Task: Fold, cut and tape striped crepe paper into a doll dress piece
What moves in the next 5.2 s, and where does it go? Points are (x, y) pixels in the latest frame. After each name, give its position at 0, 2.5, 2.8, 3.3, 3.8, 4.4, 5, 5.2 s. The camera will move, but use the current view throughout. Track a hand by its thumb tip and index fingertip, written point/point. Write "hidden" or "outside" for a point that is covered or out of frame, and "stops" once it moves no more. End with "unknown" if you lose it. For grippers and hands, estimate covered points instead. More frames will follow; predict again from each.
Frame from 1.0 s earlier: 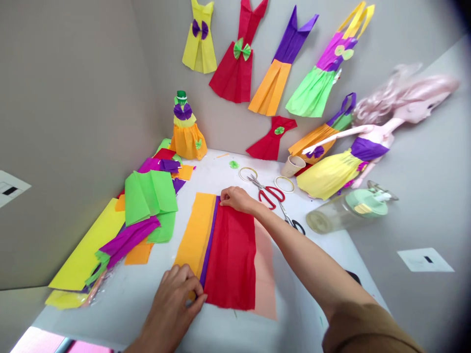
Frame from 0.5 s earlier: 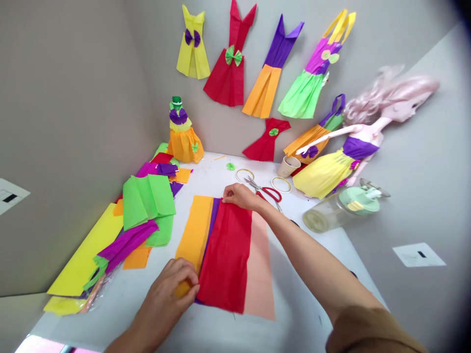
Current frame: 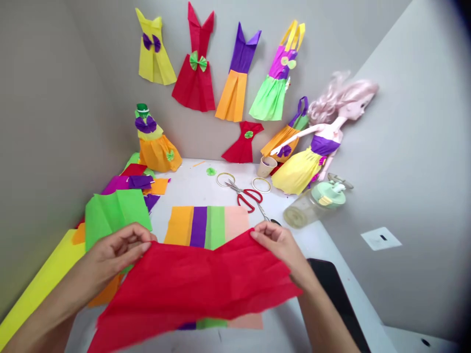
red crepe paper sheet: (199, 286) hidden (194, 330) (202, 273) (208, 277) (211, 276) (212, 271) (212, 269)
right hand: (251, 232)/(254, 238) outside/(215, 265) (253, 336)/(247, 312) (252, 246)/(249, 238) (253, 245)/(250, 243) (252, 244)/(251, 247) (249, 227)/(247, 233) (219, 209)/(219, 214)

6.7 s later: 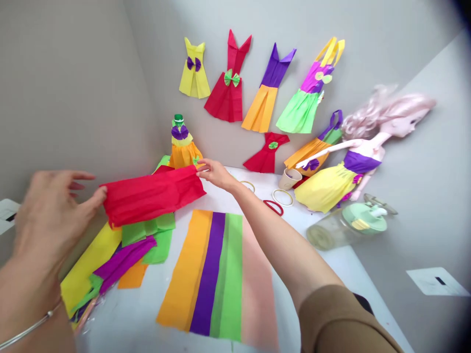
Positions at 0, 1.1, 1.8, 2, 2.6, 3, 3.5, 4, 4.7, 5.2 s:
red crepe paper sheet: (153, 195) (190, 184) stops
striped crepe paper sheet: (219, 275) (228, 295) (226, 287) (227, 288) (229, 286) (233, 279) (228, 299) (213, 292) (219, 297) (228, 299)
left hand: (106, 190)/(97, 185) (177, 286)/(176, 281) (155, 352)/(187, 336) (152, 348)/(188, 331) (168, 336)/(186, 322) (178, 319)/(181, 316) (163, 294)/(171, 286) (160, 352)/(181, 338) (178, 351)/outside (167, 311)/(166, 314)
right hand: (201, 176)/(198, 169) (238, 229)/(241, 224) outside outside/(272, 351) outside outside/(279, 344) outside (266, 259)/(267, 257) (283, 283)/(281, 263) outside/(286, 309)

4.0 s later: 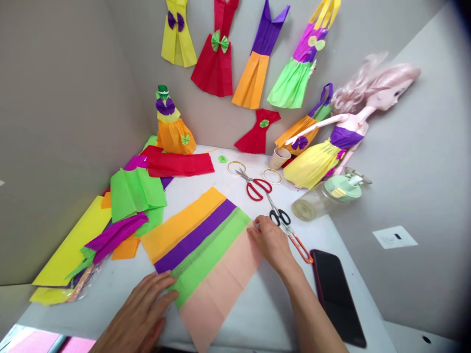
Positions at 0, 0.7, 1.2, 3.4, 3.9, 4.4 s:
striped crepe paper sheet: (204, 255) (210, 258) (217, 257) (212, 250) (210, 264) (210, 266)
left hand: (157, 306)/(176, 295) (174, 304)/(187, 309) (161, 273)/(161, 276) (177, 237)/(176, 224) (172, 235)/(171, 237) (166, 233)/(166, 240)
right hand: (254, 229)/(255, 228) (268, 246)/(268, 231) (286, 299)/(270, 266) (255, 245)/(256, 247) (258, 245)/(255, 247) (261, 252)/(258, 254)

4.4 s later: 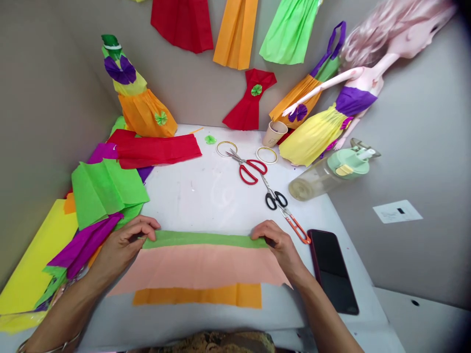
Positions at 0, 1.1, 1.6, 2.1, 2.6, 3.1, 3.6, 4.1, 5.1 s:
left hand: (149, 234)/(150, 242) (190, 282)/(206, 276) (200, 295)/(207, 303) (201, 294)/(209, 298) (199, 292)/(206, 295) (209, 273)/(220, 248) (210, 282)/(209, 242) (200, 272)/(197, 237) (191, 259)/(202, 236)
right hand: (258, 241)/(254, 244) (261, 239)/(253, 242) (262, 238)/(253, 240) (283, 250)/(261, 238) (229, 277)/(217, 274) (226, 275)/(216, 271) stops

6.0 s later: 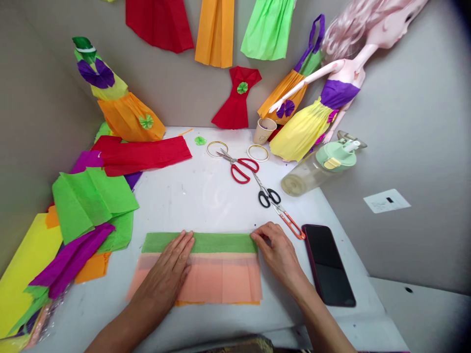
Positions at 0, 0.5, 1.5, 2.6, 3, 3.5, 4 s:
left hand: (187, 263)/(194, 240) (178, 265)/(199, 243) (184, 263)/(196, 241) (201, 270)/(198, 236) (175, 269)/(165, 233) (197, 267)/(203, 239) (178, 271)/(167, 237)
right hand: (255, 234)/(255, 241) (217, 260)/(222, 229) (214, 275)/(227, 234) (207, 281)/(217, 239) (222, 273)/(233, 235) (217, 260)/(219, 229) (226, 264)/(233, 230)

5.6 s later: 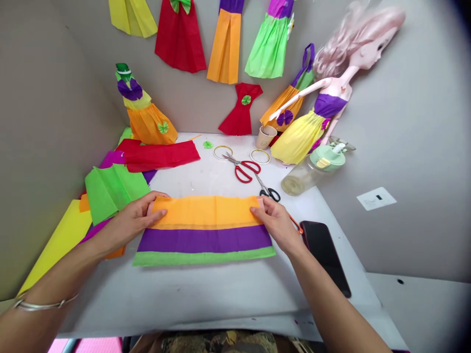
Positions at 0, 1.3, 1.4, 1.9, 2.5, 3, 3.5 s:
left hand: (168, 208)/(170, 201) (154, 265)/(148, 260) (153, 265)/(147, 262) (156, 252)/(149, 247) (160, 246)/(151, 255) (157, 254)/(153, 260) (155, 254)/(148, 265)
right hand: (252, 207)/(249, 206) (199, 234)/(191, 236) (199, 231)/(190, 234) (195, 230)/(190, 232) (195, 229)/(192, 230) (198, 224)/(194, 224) (189, 234)/(191, 229)

